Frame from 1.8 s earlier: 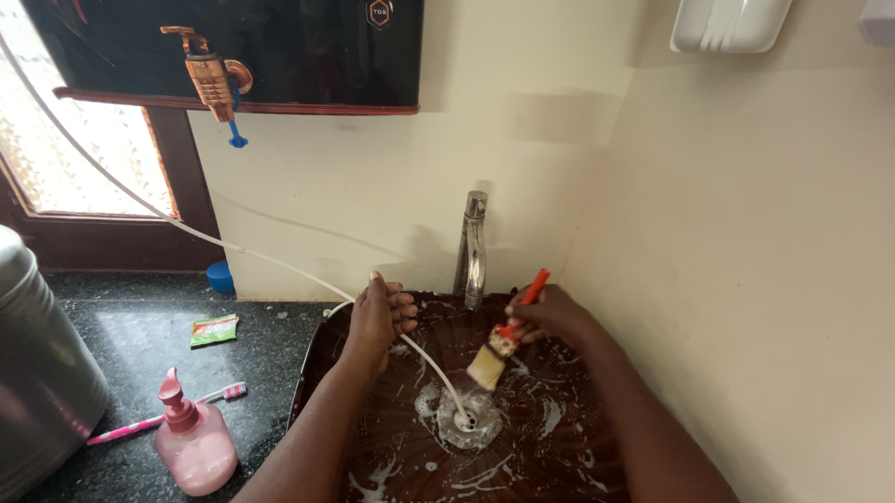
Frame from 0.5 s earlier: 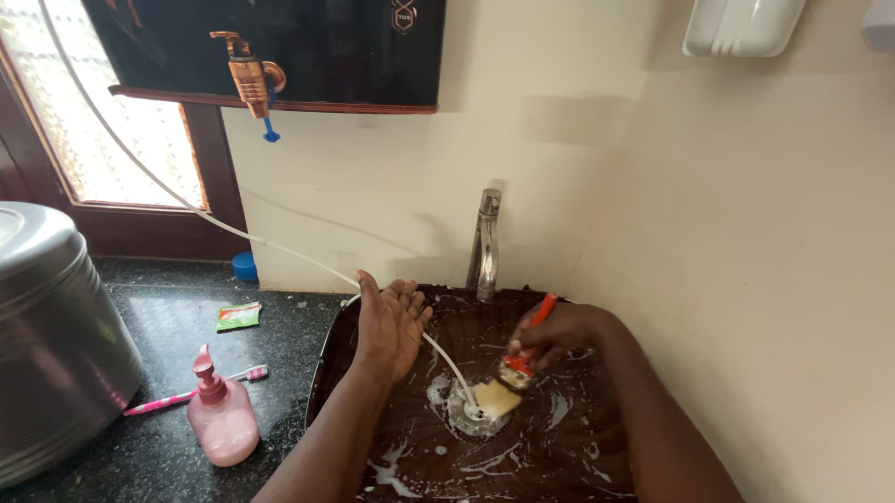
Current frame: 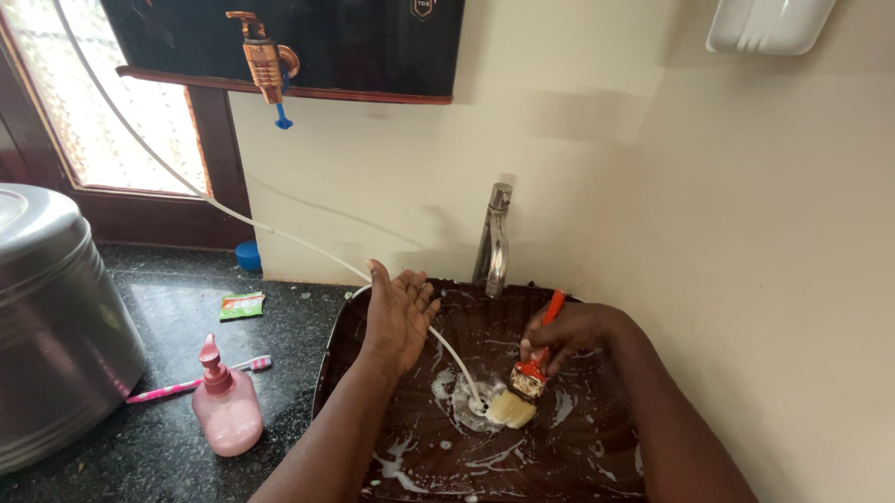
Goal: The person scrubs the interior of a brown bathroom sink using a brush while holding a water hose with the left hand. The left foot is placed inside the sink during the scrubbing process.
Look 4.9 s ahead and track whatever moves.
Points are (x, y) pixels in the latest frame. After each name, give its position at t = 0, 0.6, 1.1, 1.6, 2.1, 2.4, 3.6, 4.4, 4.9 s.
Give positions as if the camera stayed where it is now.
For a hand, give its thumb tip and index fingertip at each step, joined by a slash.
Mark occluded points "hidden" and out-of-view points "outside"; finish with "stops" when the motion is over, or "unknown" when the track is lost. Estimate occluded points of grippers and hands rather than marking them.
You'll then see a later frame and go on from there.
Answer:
orange-handled paintbrush: (531, 367) (485, 361) (495, 374) (493, 381) (483, 357) (458, 379) (432, 398) (466, 400) (536, 303)
thin white water hose: (266, 228) (265, 227) (264, 228) (265, 225) (270, 224) (285, 231) (276, 227) stops
right hand: (522, 342)/(522, 354) (486, 341)/(482, 352) (493, 356)/(491, 365) (498, 375)/(488, 365) (484, 353)/(482, 335) (455, 369)/(454, 349) (434, 386)/(436, 386) (462, 377)/(454, 381) (526, 289)/(523, 281)

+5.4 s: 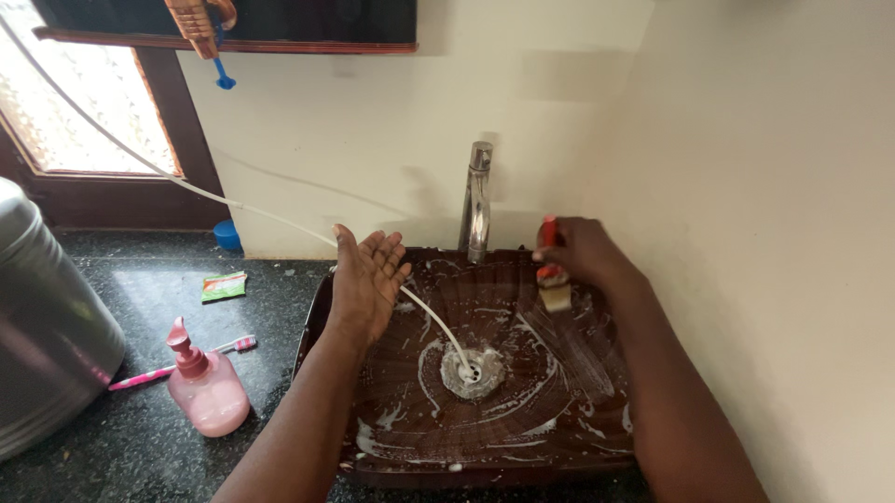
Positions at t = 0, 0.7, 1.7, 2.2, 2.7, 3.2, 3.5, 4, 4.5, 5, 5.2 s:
orange-handled paintbrush: (551, 267) (601, 310) (542, 256) (511, 253) (500, 247) (473, 274) (482, 261) (455, 284) (502, 270) (515, 249) (507, 280)
right hand: (535, 256)/(542, 248) (574, 283)/(575, 272) (560, 239)/(565, 235) (526, 246)/(526, 238) (516, 248)/(515, 236) (488, 270)/(489, 256) (498, 254)/(496, 248) (479, 270)/(480, 260) (522, 267)/(517, 259) (526, 251)/(521, 245) (520, 268)/(514, 261)

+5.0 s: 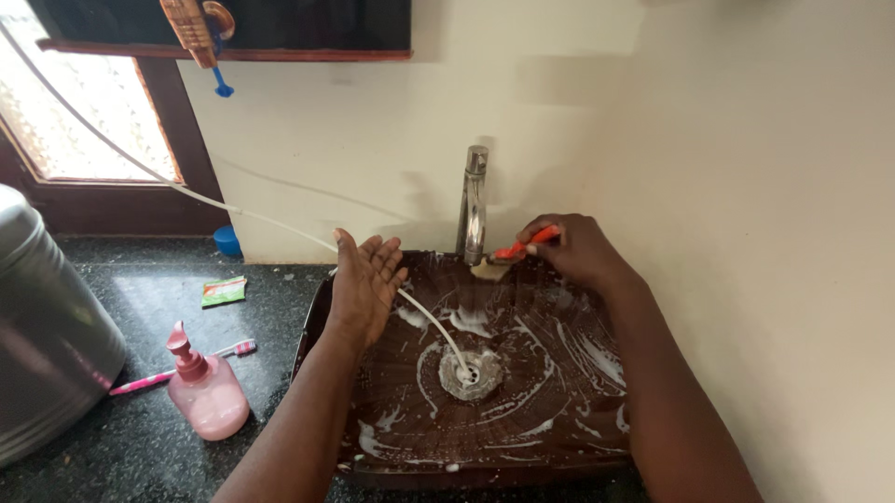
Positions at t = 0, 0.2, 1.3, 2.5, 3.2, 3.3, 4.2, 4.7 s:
orange-handled paintbrush: (512, 251) (504, 282) (531, 274) (550, 264) (516, 270) (507, 251) (481, 250) (461, 255)
left hand: (335, 234)/(379, 239) (333, 232)/(378, 238) (334, 234)/(378, 239) (333, 234)/(377, 238) (335, 236)/(379, 240) (335, 236)/(380, 240) (328, 238)/(371, 241) (311, 242)/(347, 241)
right hand: (522, 253)/(517, 247) (516, 270)/(510, 263) (529, 269)/(524, 260) (557, 258)/(553, 249) (524, 266)/(520, 257) (516, 252)/(516, 240) (499, 246)/(497, 237) (488, 258)/(484, 245)

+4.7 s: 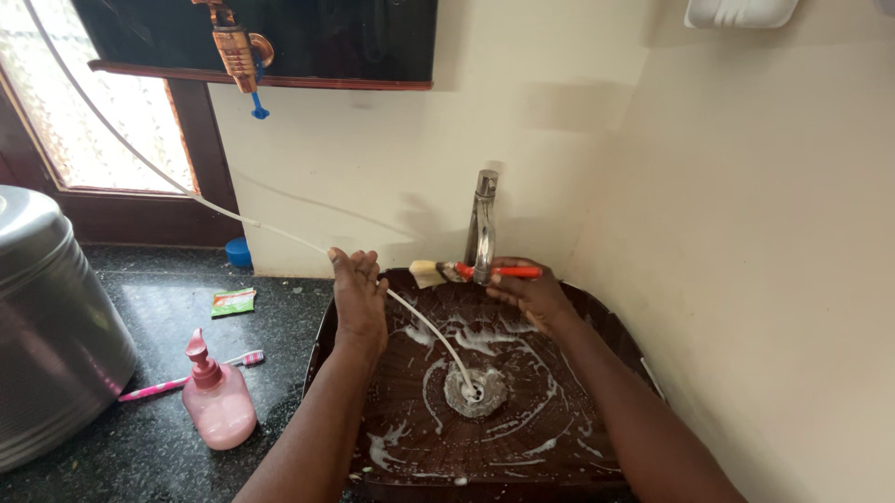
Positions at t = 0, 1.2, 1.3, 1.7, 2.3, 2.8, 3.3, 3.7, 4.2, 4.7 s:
orange-handled paintbrush: (470, 271) (419, 341) (417, 334) (440, 296) (406, 349) (459, 301) (412, 347) (413, 335) (496, 306) (469, 316)
thin white water hose: (255, 224) (249, 229) (248, 232) (253, 225) (250, 241) (256, 233) (247, 245) (254, 225) (253, 225) (243, 231)
left hand: (330, 254)/(361, 254) (310, 259)/(345, 256) (312, 260)/(346, 257) (304, 262)/(335, 257) (299, 262)/(333, 256) (301, 263)/(335, 259) (309, 263)/(342, 258) (309, 261)/(344, 257) (315, 263)/(348, 259) (323, 266)/(356, 264)
right hand: (496, 276)/(492, 262) (471, 358)/(459, 344) (464, 348)/(454, 340) (476, 320)/(469, 297) (441, 342)/(431, 342) (495, 308)/(495, 310) (452, 342)/(441, 340) (454, 337)/(444, 332) (546, 343)/(536, 305) (489, 349)/(495, 349)

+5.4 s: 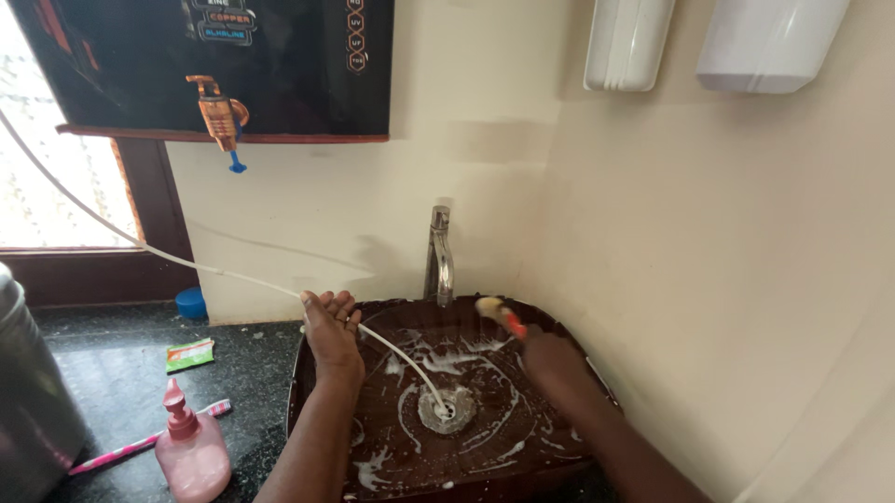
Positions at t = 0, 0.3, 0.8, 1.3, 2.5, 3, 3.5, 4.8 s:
orange-handled paintbrush: (508, 320) (395, 339) (503, 322) (483, 318) (465, 323) (455, 342) (476, 342) (521, 303)
left hand: (303, 297)/(331, 293) (301, 298)/(329, 295) (317, 295)/(346, 294) (328, 294)/(358, 295) (359, 281)/(380, 291) stops
right hand: (533, 349)/(536, 341) (434, 363)/(435, 355) (511, 298)/(516, 284) (476, 299)/(481, 289) (469, 295)/(477, 290) (458, 306)/(462, 300) (477, 310)/(482, 301) (524, 274)/(532, 269)

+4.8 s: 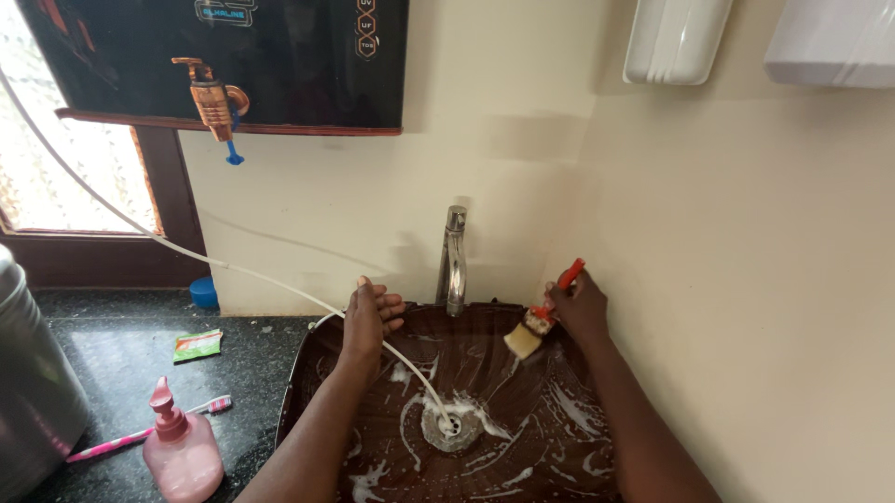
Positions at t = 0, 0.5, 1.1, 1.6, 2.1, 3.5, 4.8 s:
orange-handled paintbrush: (543, 314) (515, 327) (480, 356) (462, 347) (449, 344) (425, 430) (385, 362)
left hand: (361, 280)/(385, 288) (360, 280)/(385, 288) (361, 279)/(384, 288) (361, 279)/(386, 287) (358, 279)/(383, 286) (287, 273)/(325, 273) (292, 271)/(327, 271)
right hand: (547, 284)/(557, 278) (520, 296)/(529, 290) (489, 317)/(494, 308) (471, 315)/(475, 310) (468, 320)/(473, 314) (477, 403)/(466, 399) (404, 398)/(408, 397)

